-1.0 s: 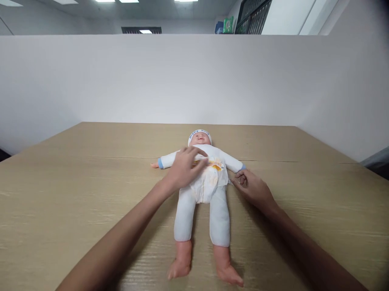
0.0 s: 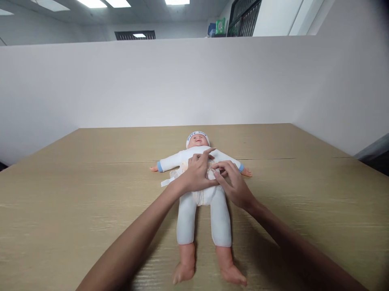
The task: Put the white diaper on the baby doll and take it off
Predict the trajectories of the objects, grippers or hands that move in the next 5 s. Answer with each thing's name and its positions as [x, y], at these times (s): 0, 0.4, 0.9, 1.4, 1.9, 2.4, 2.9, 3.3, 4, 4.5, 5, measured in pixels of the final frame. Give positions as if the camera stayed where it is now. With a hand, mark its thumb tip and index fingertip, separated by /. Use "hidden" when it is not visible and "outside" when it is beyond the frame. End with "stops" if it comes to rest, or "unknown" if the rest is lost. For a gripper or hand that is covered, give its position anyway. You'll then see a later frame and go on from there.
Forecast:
left hand: [222, 181]/[218, 151] [180, 176]/[179, 168] [169, 172]/[165, 181] [186, 158]/[187, 173] [181, 161]/[181, 168] [200, 212]/[196, 207] [201, 202]/[197, 204] [201, 202]/[196, 201] [202, 197]/[199, 197] [189, 196]/[186, 187] [179, 167]/[175, 158]
right hand: [214, 173]/[212, 170] [204, 173]/[201, 169] [185, 172]/[194, 171] [186, 168]/[196, 173] [198, 163]/[198, 161] [215, 212]/[217, 209] [208, 209]/[209, 201] [204, 205]/[210, 202] [209, 198]/[213, 203] [223, 202]/[221, 194] [222, 164]/[226, 156]

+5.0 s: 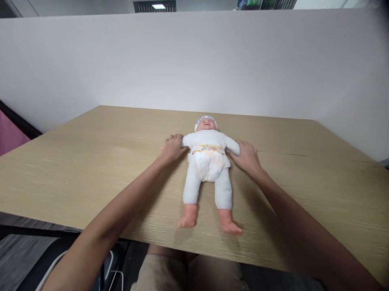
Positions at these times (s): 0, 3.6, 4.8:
baby doll in white outfit: [208, 150] outside outside
left hand: [188, 148]/[184, 140] [99, 250]/[90, 248] [92, 254]/[84, 253]

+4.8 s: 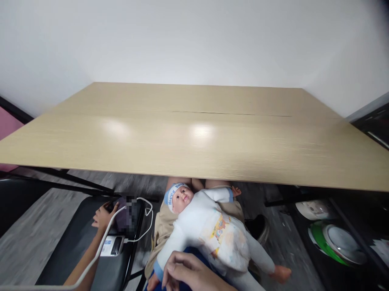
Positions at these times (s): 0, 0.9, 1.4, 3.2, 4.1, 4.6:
left hand: [116, 203]/[108, 204] [120, 218]/[114, 214] [124, 217]/[113, 214] [112, 218]/[111, 216] [116, 215]/[111, 216] [121, 214]/[111, 215]
right hand: [166, 267]/[169, 284] [165, 273]/outside [166, 273]/outside [168, 278]/outside [167, 270]/outside [168, 270]/outside

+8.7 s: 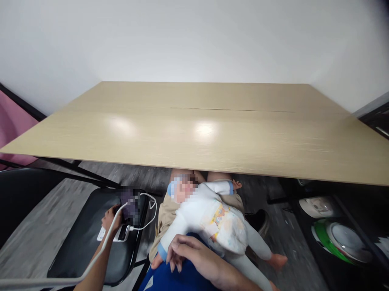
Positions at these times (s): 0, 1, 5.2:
left hand: [120, 208]/[118, 206] [121, 209]/[118, 206] [139, 201]/[121, 205]
right hand: [172, 243]/[170, 261] [171, 244]/[170, 262] [170, 227]/[169, 248]

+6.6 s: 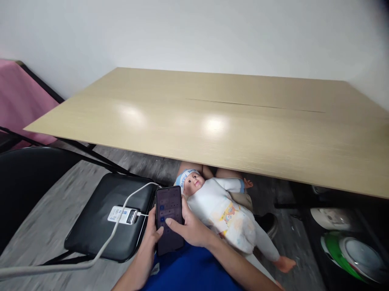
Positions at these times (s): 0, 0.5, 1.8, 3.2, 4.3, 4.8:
black smartphone: [170, 220] [171, 219] [177, 225] stops
left hand: [161, 224]/[157, 203] [158, 216]/[161, 199] [165, 224]/[167, 209] [167, 221]/[168, 206] [166, 221]/[169, 206] [166, 221]/[165, 208]
right hand: [167, 219]/[168, 199] [165, 221]/[169, 198] [180, 205]/[178, 199] [183, 206]/[179, 200] [176, 214]/[178, 200] [176, 215]/[179, 199]

